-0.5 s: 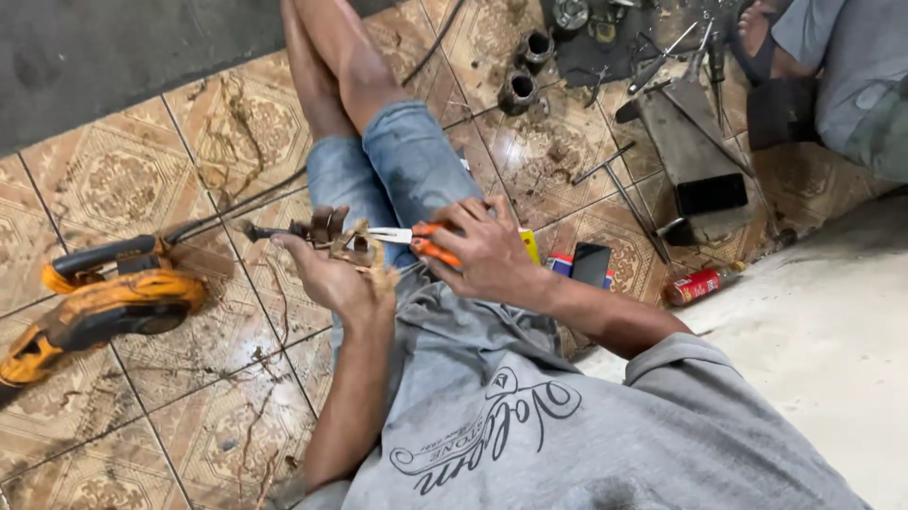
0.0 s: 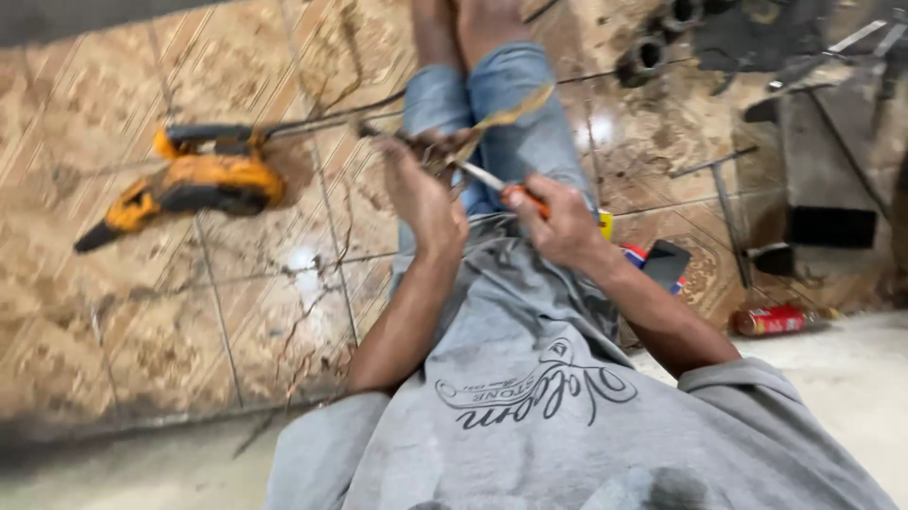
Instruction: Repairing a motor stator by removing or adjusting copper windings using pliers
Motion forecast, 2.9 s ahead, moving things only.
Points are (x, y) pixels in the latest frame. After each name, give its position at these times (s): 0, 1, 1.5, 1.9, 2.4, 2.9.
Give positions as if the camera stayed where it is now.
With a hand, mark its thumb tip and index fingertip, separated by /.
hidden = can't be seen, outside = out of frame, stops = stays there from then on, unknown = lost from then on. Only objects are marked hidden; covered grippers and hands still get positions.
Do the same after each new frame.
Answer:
orange-handled needle-nose pliers: (506, 191) (538, 204) (493, 201) (484, 204) (485, 205) (476, 206)
taped copper winding with terminal lead: (433, 149) (449, 171) (376, 188) (373, 189) (374, 191) (375, 180)
left hand: (391, 135)/(427, 130) (385, 132)/(429, 146) (312, 174)/(359, 165) (312, 190)/(359, 178) (322, 185)/(371, 177) (325, 179)/(368, 170)
right hand: (510, 198)/(524, 209) (547, 210)/(518, 204) (502, 207)/(500, 219) (495, 215)/(500, 233) (498, 206)/(502, 228) (486, 198)/(484, 226)

